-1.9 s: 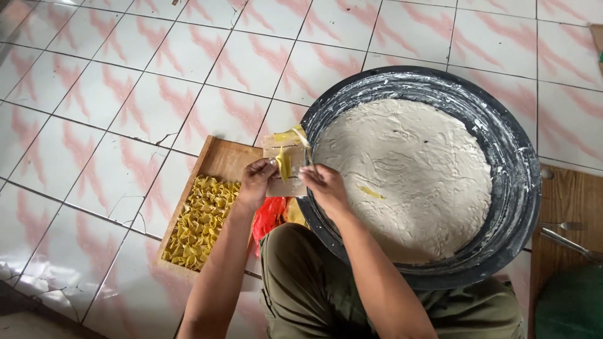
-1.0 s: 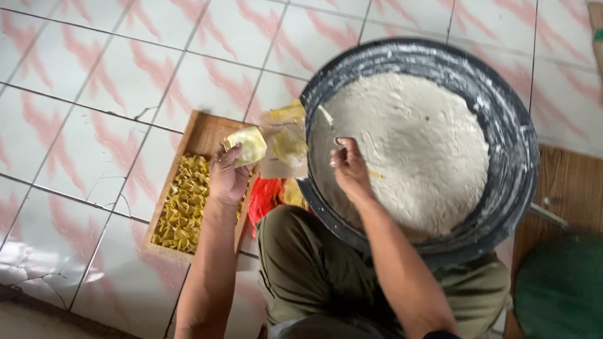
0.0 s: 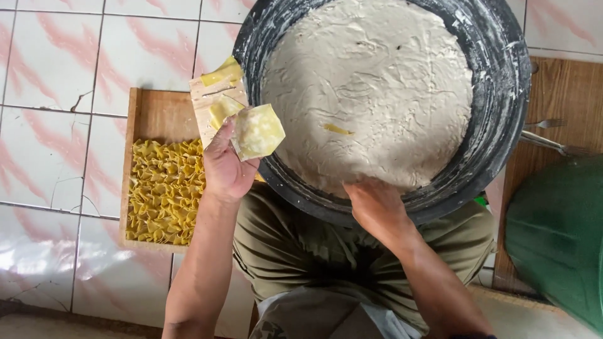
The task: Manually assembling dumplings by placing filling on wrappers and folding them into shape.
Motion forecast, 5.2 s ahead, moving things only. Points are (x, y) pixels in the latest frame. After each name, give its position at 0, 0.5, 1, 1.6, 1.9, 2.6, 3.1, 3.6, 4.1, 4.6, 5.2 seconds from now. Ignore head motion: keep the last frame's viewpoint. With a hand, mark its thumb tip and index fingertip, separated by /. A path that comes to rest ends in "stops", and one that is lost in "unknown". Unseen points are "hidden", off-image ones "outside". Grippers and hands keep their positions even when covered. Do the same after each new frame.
small gold fork: hidden hidden (340, 157) (370, 167) (355, 155) (386, 128) (383, 143) (356, 124) (179, 134) (166, 146) (176, 143)
pale floury dumpling wrapper: (257, 132) (257, 140) (307, 145) (311, 130) (323, 140) (331, 164) (331, 166) (306, 176) (180, 190) (117, 131) (143, 128)
left hand: (225, 120)/(244, 107) (235, 131)/(245, 122) (287, 132)/(301, 131) (277, 115)/(301, 115) (296, 123)/(309, 126) (316, 157)/(335, 154) (319, 174)/(316, 165) (297, 179)/(292, 173) (169, 198)/(172, 207) (119, 138)/(117, 137) (132, 127)/(143, 137)
right hand: (356, 194)/(346, 184) (353, 199)/(353, 198) (360, 185)/(354, 170) (384, 184)/(378, 174) (370, 168)/(359, 156) (351, 162)/(357, 153) (347, 164)/(348, 158) (314, 172)/(326, 147) (179, 188)/(180, 149) (176, 173)/(176, 161) (179, 169)/(183, 158)

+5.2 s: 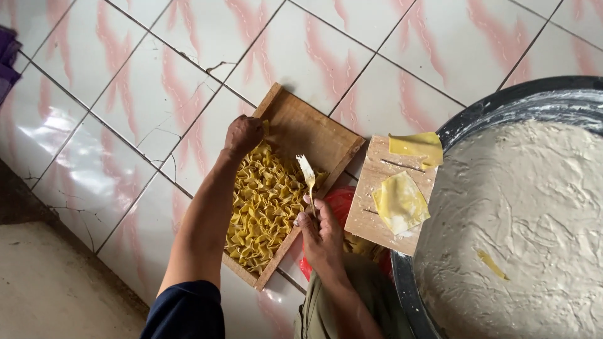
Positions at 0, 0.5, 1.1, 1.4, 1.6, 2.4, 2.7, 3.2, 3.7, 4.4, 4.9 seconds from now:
small gold fork: (310, 184) (309, 184) (306, 182) (307, 182) (306, 182) (306, 183) (302, 189) (565, 269) (532, 247) hidden hidden
yellow dumpling wrapper: (401, 202) (401, 202) (401, 202) (401, 202) (401, 202) (401, 202) (401, 202) (403, 190) (426, 219) (430, 241) (451, 267)
left hand: (255, 122)/(258, 135) (257, 134)/(259, 133) (261, 154)/(268, 145) (259, 154)/(267, 146) (258, 151)/(263, 151) (255, 143)/(263, 140) (255, 148)/(268, 119) (387, 219)/(388, 216) (435, 197)/(449, 200) (430, 229)/(439, 222) (453, 253)/(459, 246)
right hand: (301, 215)/(307, 200) (305, 210)/(306, 198) (299, 214)/(302, 201) (301, 214)/(303, 199) (302, 214)/(304, 200) (305, 215)/(306, 200) (295, 216)/(297, 201) (527, 300)/(529, 278) (508, 279)/(507, 259) outside outside

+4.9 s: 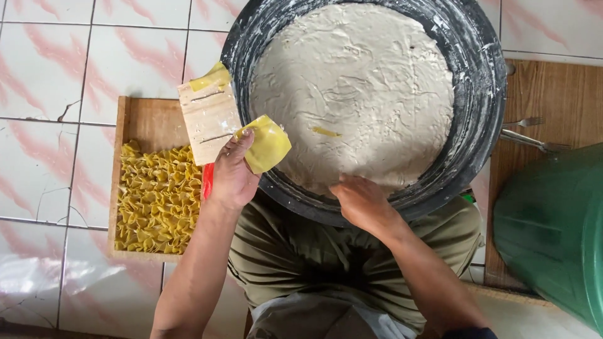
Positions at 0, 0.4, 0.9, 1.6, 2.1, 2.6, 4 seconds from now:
small gold fork: hidden hidden (331, 158) (351, 158) (365, 151) (372, 152) (167, 162)
yellow dumpling wrapper: (265, 144) (257, 148) (281, 149) (300, 130) (319, 165) (331, 163) (179, 207)
left hand: (245, 132)/(255, 126) (235, 134)/(246, 127) (259, 133)/(274, 131) (266, 115)/(286, 117) (312, 149)/(324, 149) (313, 178)/(313, 163) (162, 221)/(165, 216)
right hand: (343, 197)/(335, 189) (341, 198)/(338, 190) (355, 183)/(347, 169) (370, 176)/(365, 169) (340, 166)/(341, 158) (349, 167)/(354, 162) (182, 200)/(174, 157)

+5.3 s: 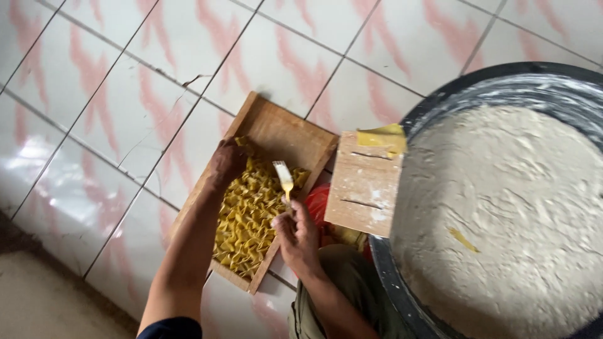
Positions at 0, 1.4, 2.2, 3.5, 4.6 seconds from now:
small gold fork: (287, 189) (566, 291) (537, 271) (544, 282) (531, 274)
left hand: (249, 153)/(250, 152) (360, 231)/(353, 213) (384, 221)/(377, 198) (367, 241)/(356, 217) (345, 214)/(331, 199)
right hand: (277, 220)/(284, 203) (542, 314)/(545, 298) (522, 298)/(523, 284) (531, 313)/(527, 298) (520, 304)/(518, 288)

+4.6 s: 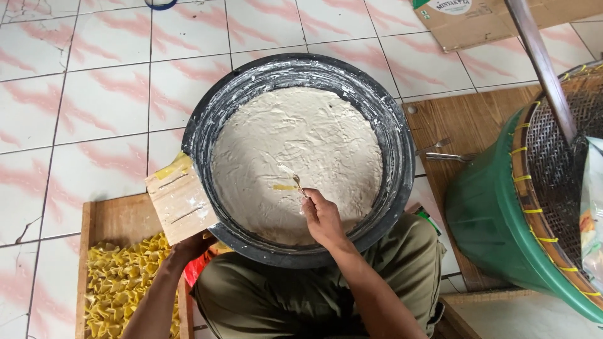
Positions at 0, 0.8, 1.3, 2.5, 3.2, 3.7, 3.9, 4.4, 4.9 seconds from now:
small gold fork: (298, 182) (299, 184) (302, 182) (253, 185) (244, 172) (282, 172) (295, 199) (307, 224) hidden
stack of yellow wrappers: hidden (144, 266) (196, 197) (188, 207) stops
yellow dumpling wrapper: hidden hidden hidden (172, 199) (239, 215) (250, 212) (229, 213) (206, 220) (201, 213)
left hand: (219, 238)/(208, 237) (142, 265)/(138, 268) (179, 203)/(168, 188) (162, 209)/(163, 207) (225, 197)/(234, 210) (239, 205)/(247, 206) (220, 206)/(225, 203) (194, 212)/(201, 210) (183, 203)/(193, 200)
right hand: (306, 201)/(300, 194) (308, 203)/(302, 196) (308, 202)/(303, 195) (261, 203)/(254, 200) (239, 204)/(243, 189) (293, 196)/(286, 187) (316, 210)/(304, 203) (324, 224)/(318, 225) (317, 240)/(303, 233)

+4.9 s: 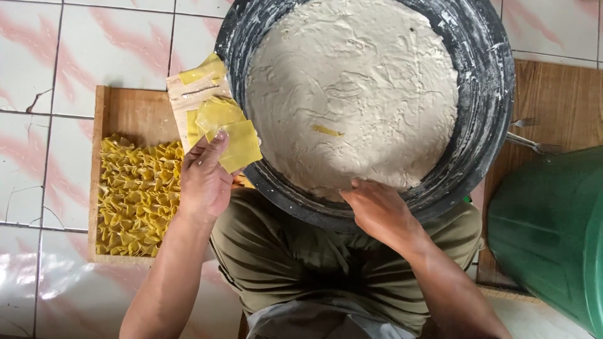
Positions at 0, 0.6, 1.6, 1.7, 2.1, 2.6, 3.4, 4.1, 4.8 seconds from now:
small gold fork: hidden hidden (372, 176) (380, 161) (381, 165) (386, 170) (363, 179) (260, 166) (331, 156)
yellow dumpling wrapper: (237, 146) (238, 151) (321, 136) (321, 139) (341, 174) (347, 179) (313, 201) (197, 215) (104, 114)
left hand: (219, 130)/(231, 128) (218, 138)/(228, 134) (295, 126)/(308, 125) (300, 126)/(311, 128) (335, 155)/(342, 157) (338, 191)/(335, 178) (305, 208)/(301, 212) (182, 226)/(198, 219) (100, 113)/(101, 114)
right hand: (355, 203)/(340, 191) (347, 202)/(337, 198) (386, 190)/(379, 182) (384, 185)/(383, 177) (359, 176)/(360, 168) (361, 184)/(364, 173) (327, 195)/(347, 158) (266, 194)/(272, 150) unknown

